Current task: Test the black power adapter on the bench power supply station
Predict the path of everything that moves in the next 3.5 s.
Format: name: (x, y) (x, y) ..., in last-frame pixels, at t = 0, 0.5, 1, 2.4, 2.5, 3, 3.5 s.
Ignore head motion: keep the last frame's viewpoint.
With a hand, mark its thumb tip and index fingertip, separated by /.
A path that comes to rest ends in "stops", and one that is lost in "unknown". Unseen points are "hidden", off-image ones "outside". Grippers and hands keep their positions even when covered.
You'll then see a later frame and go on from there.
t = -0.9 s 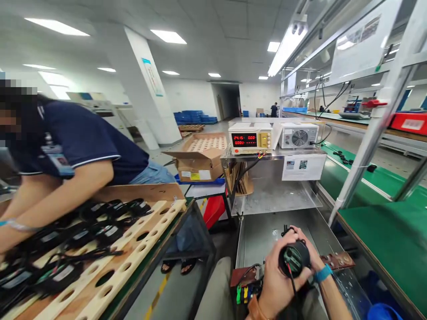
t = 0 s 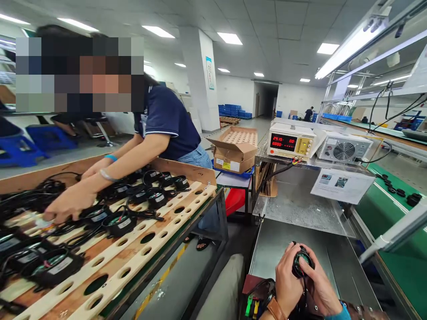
black cylindrical adapter body with cable: (302, 263) (298, 251) (297, 242) (294, 252) stops
left hand: (297, 263)/(301, 247) (298, 272)/(287, 241) outside (292, 261)/(287, 264) stops
right hand: (300, 259)/(299, 246) (303, 255)/(301, 242) (302, 240)/(299, 234) (291, 252)/(292, 250) stops

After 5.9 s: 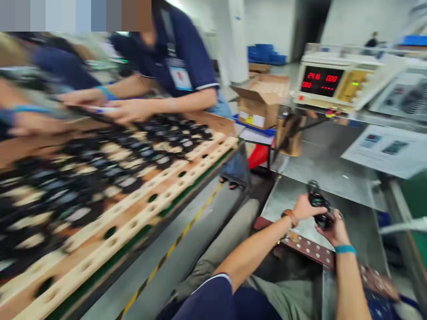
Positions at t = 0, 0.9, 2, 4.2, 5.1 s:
black cylindrical adapter body with cable: (320, 209) (325, 213) (310, 211) (317, 209) (322, 217)
left hand: (330, 212)/(327, 201) (331, 224)/(332, 208) (302, 214)/(299, 212) (309, 206)/(310, 203) (322, 224)/(325, 212)
right hand: (328, 205)/(317, 210) (340, 208)/(328, 210) (307, 210)/(309, 208) (313, 207)/(313, 208) unknown

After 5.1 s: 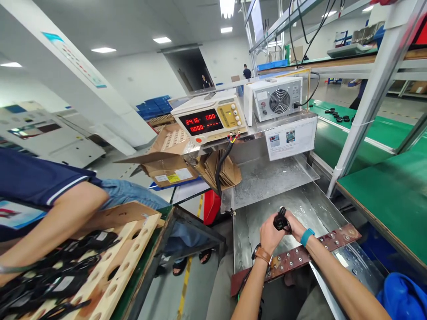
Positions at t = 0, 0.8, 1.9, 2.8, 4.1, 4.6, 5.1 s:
black cylindrical adapter body with cable: (281, 221) (274, 221) (275, 219) (276, 219) (273, 218) (270, 217) (269, 217)
left hand: (284, 227)/(281, 214) (282, 224)/(276, 216) (283, 223)/(277, 214) (277, 219)/(272, 213) (272, 218)/(267, 212) (270, 217)/(265, 212) (269, 217)/(264, 212)

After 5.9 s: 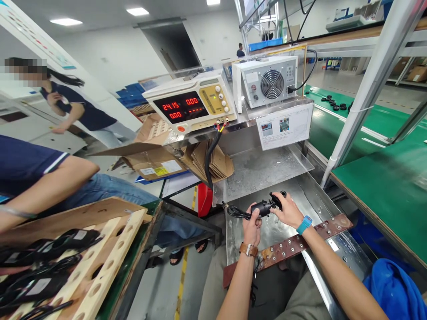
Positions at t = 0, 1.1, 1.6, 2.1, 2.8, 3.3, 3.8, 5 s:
black cylindrical adapter body with cable: (260, 209) (262, 212) (270, 214) (276, 218) (276, 215) (269, 213) stops
black round end cap: (276, 201) (276, 206) (282, 197) (275, 204) (279, 198) (285, 197) stops
left hand: (258, 209)/(256, 205) (257, 212)/(258, 206) (269, 215)/(265, 206) (279, 220)/(275, 210) (277, 215)/(271, 207) (264, 204)/(262, 212) (269, 208)/(261, 215) (269, 210)/(261, 215)
right hand: (274, 210)/(273, 194) (273, 210)/(274, 198) (286, 189)/(284, 189) (280, 194)/(278, 196) (284, 192)/(283, 191) (290, 191)/(289, 189) (285, 193)/(286, 188) (283, 193)/(285, 189)

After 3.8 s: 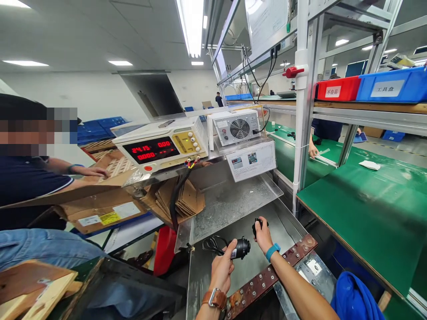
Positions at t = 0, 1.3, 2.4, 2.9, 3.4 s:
black round end cap: (256, 228) (256, 227) (259, 222) (262, 222) (263, 223)

